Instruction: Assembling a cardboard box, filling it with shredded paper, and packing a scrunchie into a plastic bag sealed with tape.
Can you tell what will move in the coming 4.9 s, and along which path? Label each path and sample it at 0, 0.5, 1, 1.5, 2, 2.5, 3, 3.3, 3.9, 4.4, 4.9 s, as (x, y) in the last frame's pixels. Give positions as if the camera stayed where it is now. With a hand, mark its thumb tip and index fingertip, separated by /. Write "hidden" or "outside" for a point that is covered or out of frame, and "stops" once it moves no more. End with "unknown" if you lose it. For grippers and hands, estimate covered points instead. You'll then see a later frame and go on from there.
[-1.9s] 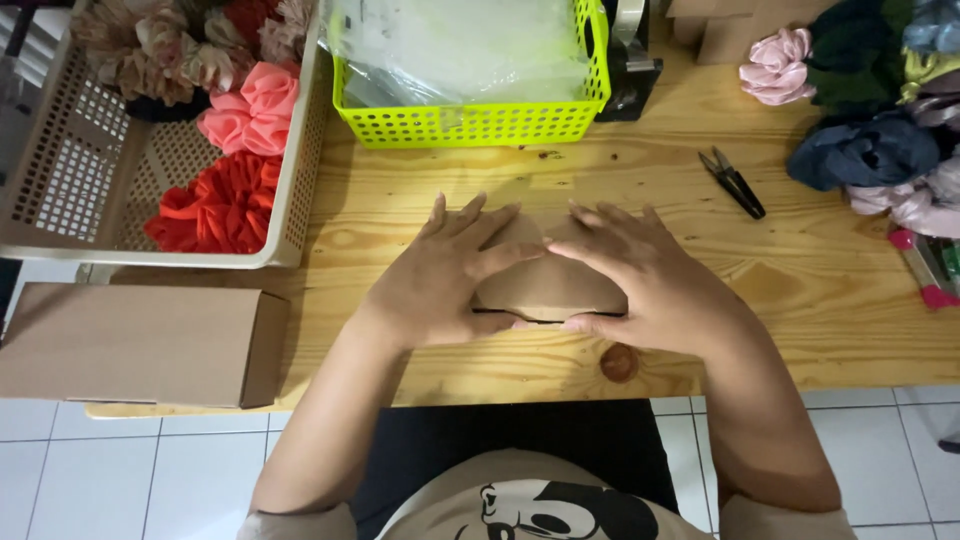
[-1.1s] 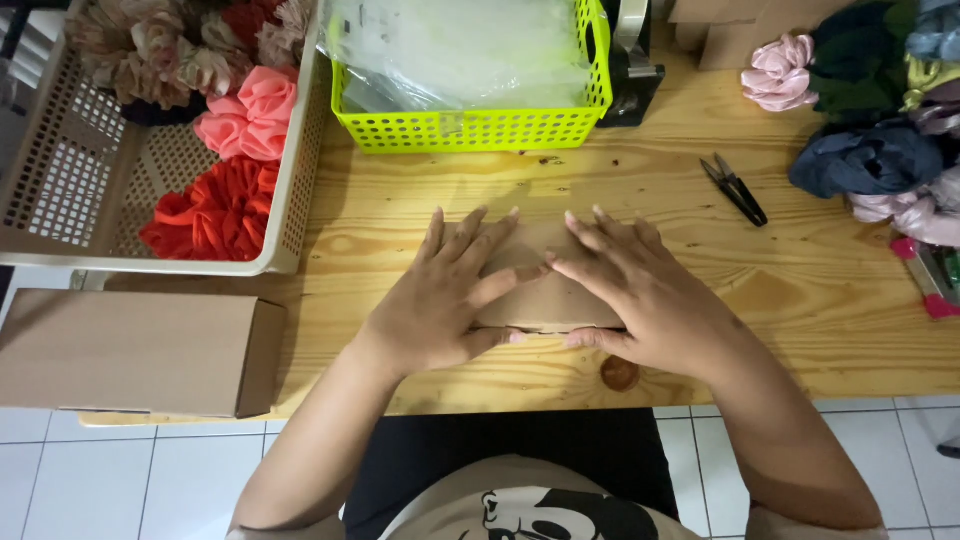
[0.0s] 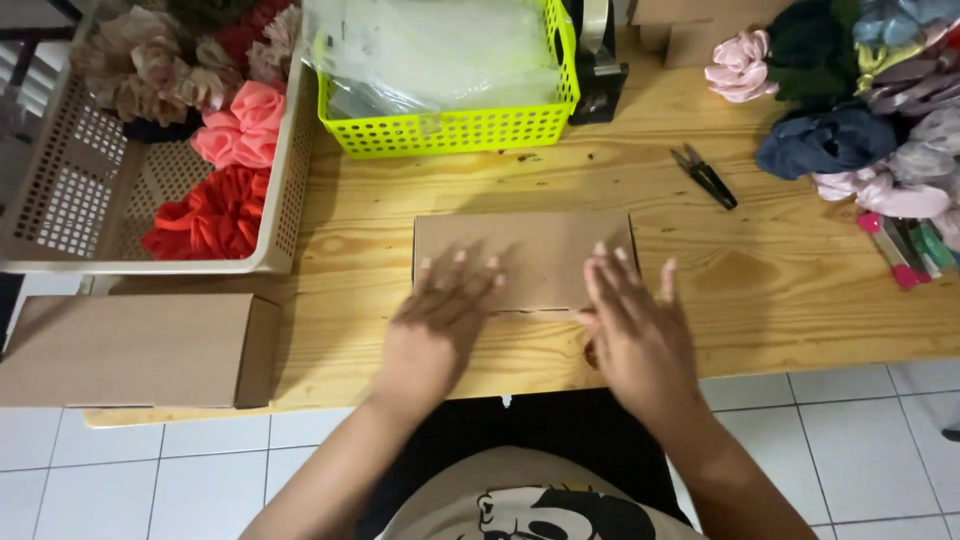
brown cardboard box: (523, 262) (523, 262) (523, 262) (523, 262) (523, 262) (544, 274) (326, 302) (102, 366) (79, 353) (89, 335) (89, 335)
left hand: (482, 305)/(503, 280) (477, 251)/(476, 211) (517, 249)/(514, 194) (498, 252)/(467, 199) (422, 257)/(336, 202) (429, 291)/(415, 268) (104, 383)/(118, 335) outside outside outside (507, 293)/(494, 282)
right hand: (576, 317)/(582, 266) (581, 247)/(592, 183) (514, 244)/(536, 186) (562, 241)/(610, 183) (616, 229)/(677, 171) (628, 246)/(644, 238) (481, 341)/(499, 226) (231, 442)/(255, 287) (228, 412)/(231, 316) (270, 396)/(274, 304) (523, 72)/(516, 42)

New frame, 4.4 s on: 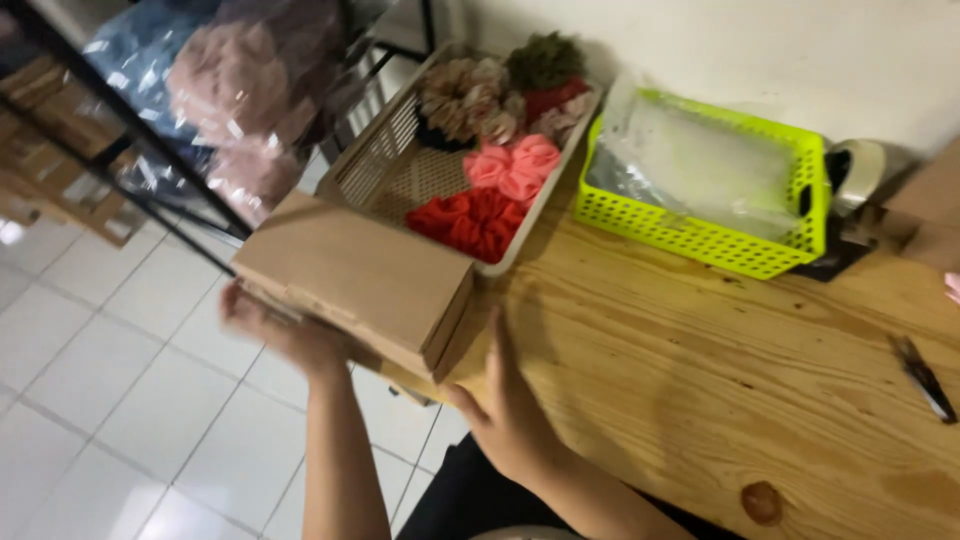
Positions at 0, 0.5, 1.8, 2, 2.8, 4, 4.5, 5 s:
clear plastic bag: hidden hidden (814, 264) (758, 302) (703, 347) (759, 298) (788, 315) (770, 327)
left hand: (238, 314)/(228, 296) (709, 399)/(698, 383) (737, 304)/(732, 246) (714, 283)/(727, 241) (712, 362)/(735, 287) (693, 271)/(677, 265) (709, 284)/(711, 281) (728, 298)/(757, 299)
right hand: (458, 387)/(498, 315) (767, 212)/(774, 187) (868, 231)/(876, 214) (798, 302)/(798, 277) (787, 325)/(795, 299) (883, 312)/(890, 304) (887, 356)/(837, 305) (772, 358)/(724, 315)

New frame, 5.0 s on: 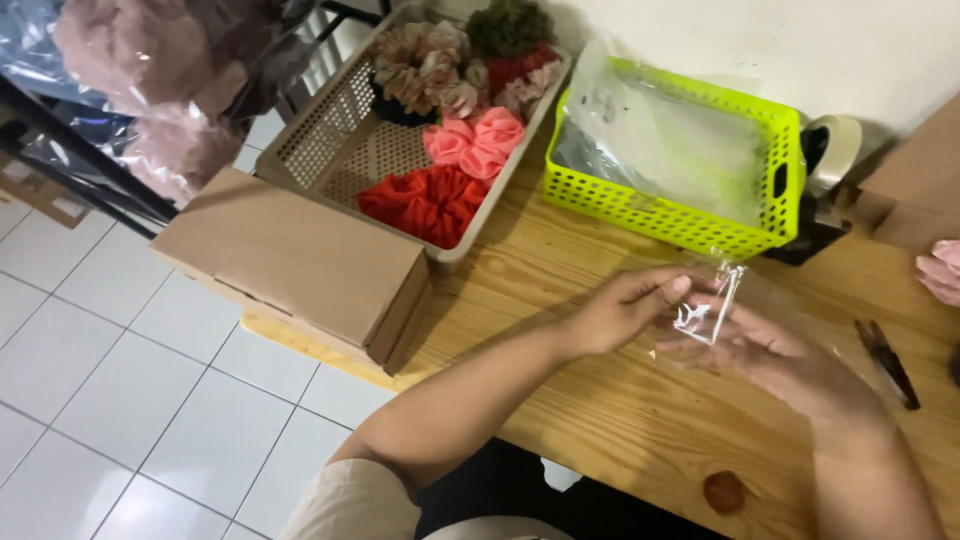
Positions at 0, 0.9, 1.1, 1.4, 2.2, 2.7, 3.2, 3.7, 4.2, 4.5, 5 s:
clear plastic bag: (727, 315) (681, 302) (716, 314) (726, 329) (709, 314) (718, 313) (650, 253) (646, 258) (642, 263) (664, 265) (663, 272)
olive green scrunchie: (509, 27) (509, 27) (509, 27) (509, 27) (509, 27) (509, 27) (509, 27) (499, 32) (868, 8) (928, 247) (809, 274)
left hand: (685, 284)/(716, 284) (671, 384)/(763, 333) (672, 374)/(746, 314) (677, 350)/(713, 287) (662, 257)/(678, 264) (666, 265)/(694, 272) (581, 223)/(605, 231) (602, 231)/(592, 210) (635, 243)/(600, 223) (628, 254)/(603, 233) (640, 259)/(617, 233)
right hand: (728, 348)/(683, 301) (713, 355)/(690, 313) (738, 354)/(717, 347) (757, 355)/(720, 305) (792, 370)/(747, 291) (771, 373)/(735, 295) (802, 107)/(818, 58) (512, 56)/(510, 16) (885, 28)/outside (888, 263)/(944, 236) (785, 298)/(811, 247)

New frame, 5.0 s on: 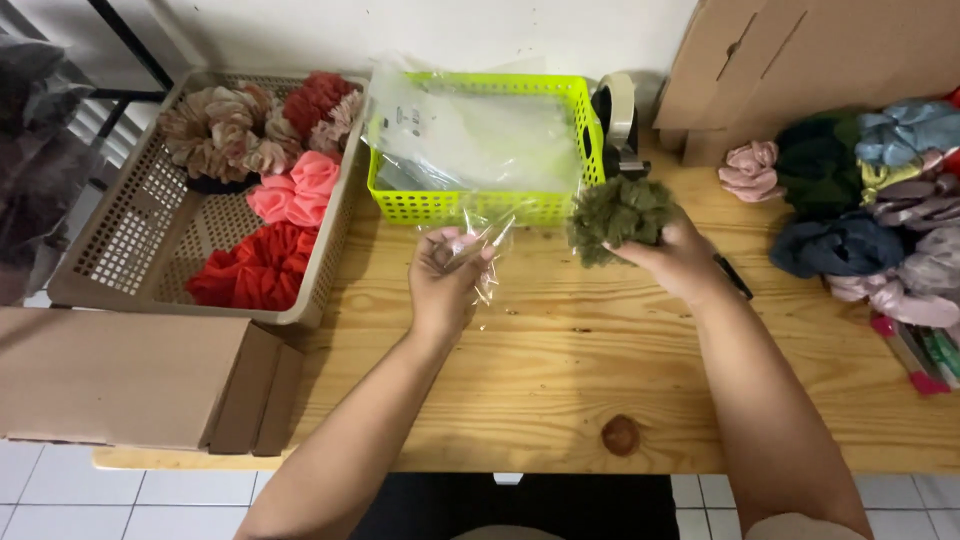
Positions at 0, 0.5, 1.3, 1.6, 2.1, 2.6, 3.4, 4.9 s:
clear plastic bag: (510, 255) (513, 250) (521, 252) (530, 257) (589, 346) (550, 320) (552, 317) (553, 349)
olive green scrunchie: (621, 218) (673, 173) (664, 176) (656, 187) (646, 221) (662, 202) (658, 223) (602, 259)
left hand: (486, 250)/(458, 233) (490, 252)/(455, 236) (494, 253)/(462, 234) (498, 256)/(471, 230) (440, 250)/(559, 298) (539, 322)/(531, 277) (543, 307)/(529, 265) (546, 305)/(540, 242)
right hand: (609, 245)/(614, 194) (655, 174)/(662, 154) (652, 189)/(641, 174) (656, 196)/(637, 168) (621, 256)/(620, 217) (636, 224)/(630, 181) (646, 255)/(630, 224) (588, 285)/(581, 223)

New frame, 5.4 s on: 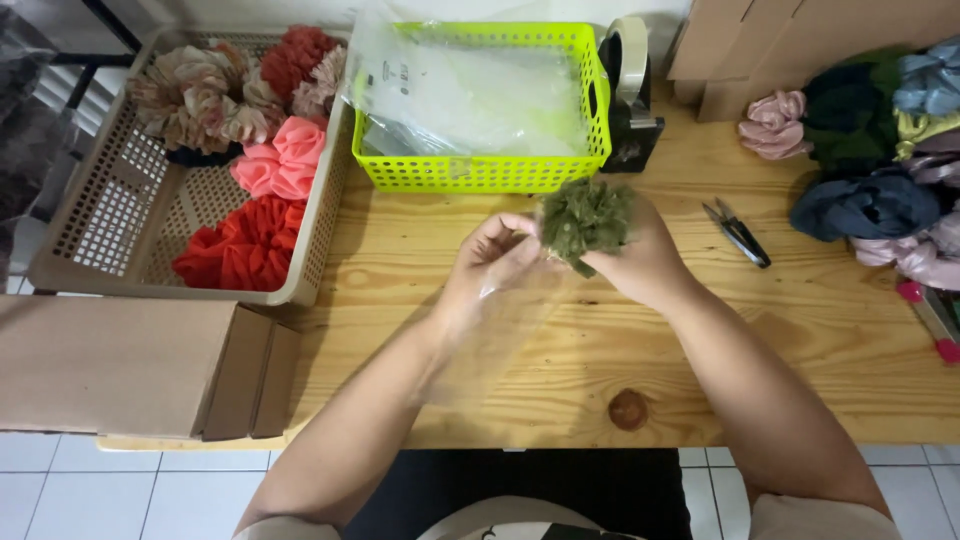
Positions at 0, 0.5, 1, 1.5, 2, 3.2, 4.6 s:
clear plastic bag: (495, 330) (498, 349) (505, 339) (510, 348) (479, 336) (583, 236) (554, 245)
olive green scrunchie: (586, 222) (619, 202) (561, 212) (558, 250) (532, 324) (551, 245) (545, 243)
left hand: (535, 244)/(535, 225) (534, 246)/(539, 232) (522, 231)/(543, 216) (514, 228)/(516, 197) (526, 240)/(525, 207) (527, 269)/(533, 227) (550, 254)/(546, 240)
right hand: (560, 228)/(564, 219) (597, 213)/(585, 191) (559, 244)/(554, 203) (559, 251)/(542, 222) (537, 285)/(515, 275) (694, 239)/(644, 241) (567, 278)/(561, 250)

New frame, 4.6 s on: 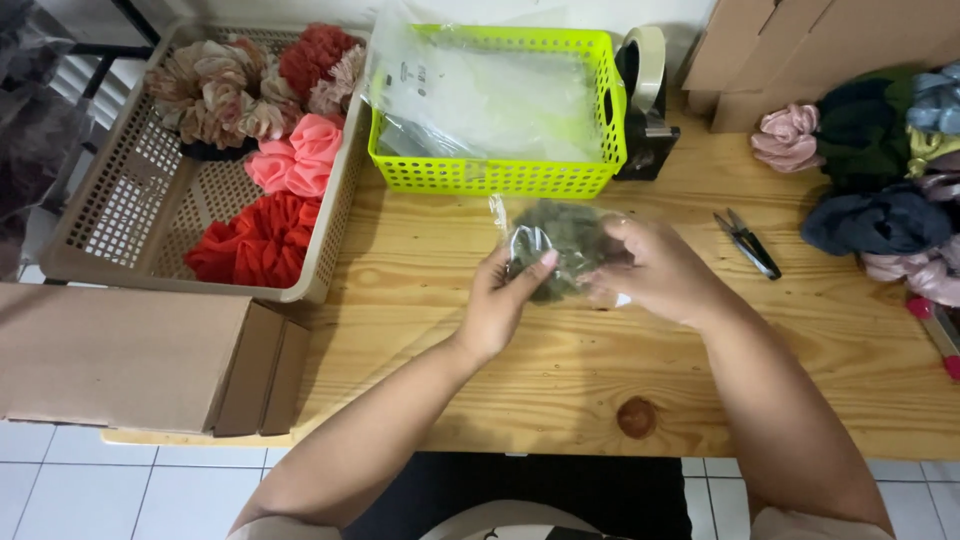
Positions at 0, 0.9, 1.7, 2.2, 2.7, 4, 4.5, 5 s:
clear plastic bag: (567, 252) (589, 214) (542, 220) (554, 217) (545, 221) (533, 267) (544, 268) (558, 251)
olive green scrunchie: (558, 249) (524, 238) (539, 251) (539, 257) (539, 259) (533, 276) (544, 280) (557, 252)
left hand: (562, 260)/(559, 247) (542, 233)/(517, 204) (501, 208)/(499, 204) (526, 225)/(513, 218) (531, 234)/(502, 215) (485, 268)/(487, 266) (526, 265)/(489, 254) (526, 258)/(520, 244)
right hand: (579, 284)/(573, 257) (544, 233)/(588, 189) (583, 215)/(595, 196) (563, 240)/(585, 187) (573, 243)/(587, 195) (594, 276)/(590, 274) (597, 278)/(594, 271) (598, 256)/(610, 251)

